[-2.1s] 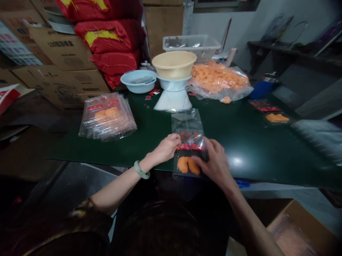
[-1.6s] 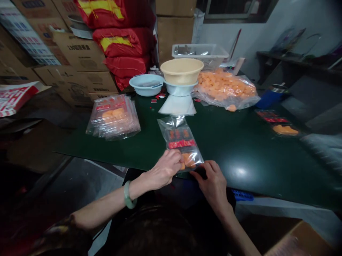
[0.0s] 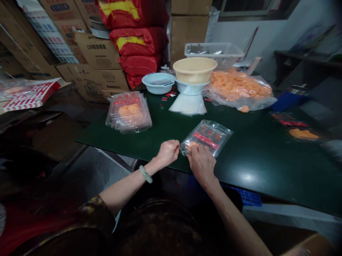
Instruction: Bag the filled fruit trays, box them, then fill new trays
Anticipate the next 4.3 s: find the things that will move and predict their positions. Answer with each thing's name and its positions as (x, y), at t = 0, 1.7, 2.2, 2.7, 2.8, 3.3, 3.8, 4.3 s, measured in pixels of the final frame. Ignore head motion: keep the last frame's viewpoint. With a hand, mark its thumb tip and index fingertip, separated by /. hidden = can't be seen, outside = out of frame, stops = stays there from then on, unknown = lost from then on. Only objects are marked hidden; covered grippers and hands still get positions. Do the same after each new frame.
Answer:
clear tray of orange fruit and red sachets: (207, 140) (130, 96) (125, 101) (128, 100) (128, 100) stops
clear plastic bag: (207, 139) (130, 95) (125, 101) (128, 100) (128, 100) stops
clear tray of orange fruit and red sachets: (296, 127) (296, 127) (296, 127) (299, 118) (298, 119) (253, 133) (225, 139) (231, 140)
left hand: (176, 147)/(178, 151) (112, 90)/(117, 100) unknown
right hand: (190, 152)/(192, 152) (148, 110)/(143, 112) (147, 119)/(147, 112) (311, 117)/(314, 116) (307, 116)/(316, 116) (244, 134)/(251, 132) (227, 138)/(230, 138) (234, 135)/(235, 135)

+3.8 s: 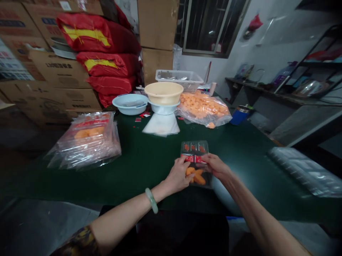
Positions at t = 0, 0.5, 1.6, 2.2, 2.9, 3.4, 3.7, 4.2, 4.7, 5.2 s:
clear tray of orange fruit and red sachets: (195, 164) (201, 164) (193, 197) (191, 231) (192, 233) (197, 236) (191, 225) (173, 194) (169, 189) (153, 177)
clear plastic bag: hidden (162, 124) (180, 144) (179, 158) (182, 162) (185, 170) (181, 174) (171, 161) (169, 162) (158, 160)
left hand: (194, 175)/(193, 166) (162, 133)/(163, 134) (181, 155)/(177, 158) (187, 175)/(185, 175) (170, 171)/(170, 172) (169, 177)/(171, 172) (167, 190)/(170, 187) (158, 181)/(169, 178) (155, 185)/(167, 182) (138, 201)/(154, 191)
right hand: (199, 158)/(202, 158) (204, 157)/(206, 154) (191, 180)/(186, 172) (195, 199)/(198, 177) (199, 202)/(197, 181) (203, 207)/(201, 187) (200, 202)/(203, 188) (181, 213)/(183, 176) (176, 217)/(174, 190) (159, 190)/(165, 180)

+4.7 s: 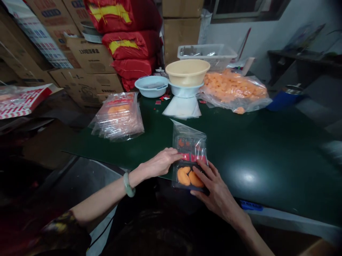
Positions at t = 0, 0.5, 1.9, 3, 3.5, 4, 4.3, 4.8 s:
clear tray of orange fruit and red sachets: (190, 164) (178, 148) (173, 153) (140, 138) (108, 108) (129, 111) (134, 111) (137, 115)
clear plastic bag: (190, 142) (178, 139) (173, 152) (140, 136) (108, 108) (129, 111) (135, 111) (138, 115)
stack of bagged fruit trays: (119, 117) (119, 117) (119, 117) (119, 117) (119, 117) (137, 120) (142, 119) (142, 124)
left hand: (174, 161)/(186, 160) (159, 171)/(174, 165) (160, 170)/(159, 182) (124, 150)/(138, 163) (86, 96)/(89, 111) (118, 112)/(131, 119) (93, 113)/(107, 109) (129, 104)/(134, 109)
right hand: (193, 190)/(193, 168) (178, 166)/(184, 158) (188, 178)/(180, 174) (173, 164)/(162, 153) (126, 114)/(127, 105) (122, 103)/(122, 100) (124, 104)/(122, 99) (134, 123)/(135, 138)

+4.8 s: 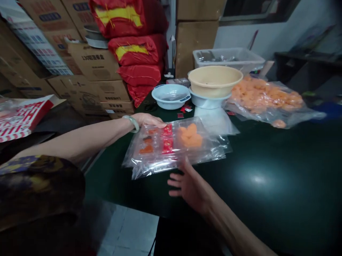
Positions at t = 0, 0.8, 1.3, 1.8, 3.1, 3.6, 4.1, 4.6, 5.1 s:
clear tray of orange fruit and red sachets: (173, 139) (170, 143) (174, 140) (174, 164) (204, 176) (204, 174) (205, 175) (204, 180) (201, 183)
clear plastic bag: (174, 139) (170, 143) (174, 140) (174, 160) (204, 176) (204, 174) (205, 175) (204, 180) (201, 183)
stack of bagged fruit trays: (174, 147) (168, 159) (174, 149) (178, 153) (202, 182) (200, 180) (201, 180) (199, 182) (196, 186)
left hand: (164, 126)/(166, 130) (158, 140)/(165, 145) (153, 142)/(164, 134) (161, 180)/(170, 144) (208, 175)/(197, 141) (198, 164)/(200, 157) (205, 165)/(191, 140) (212, 159)/(205, 150) (210, 157)/(199, 141)
right hand: (189, 162)/(174, 170) (184, 141)/(171, 147) unknown

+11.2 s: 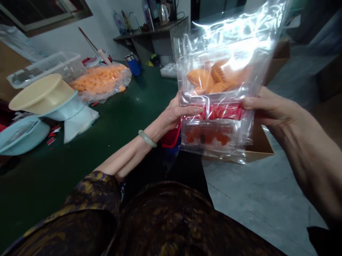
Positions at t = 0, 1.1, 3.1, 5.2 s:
clear tray of orange fruit and red sachets: (218, 103) (163, 104) (249, 114) hidden
clear plastic bag: (219, 97) (162, 97) (248, 113) hidden
stack of bagged fruit trays: (220, 91) (161, 90) (250, 112) (247, 133)
left hand: (200, 110)/(201, 92) (153, 113)/(158, 91) unknown
right hand: (240, 104)/(220, 92) (174, 100)/(166, 87) (258, 112)/(250, 102) (237, 148)/(236, 148)

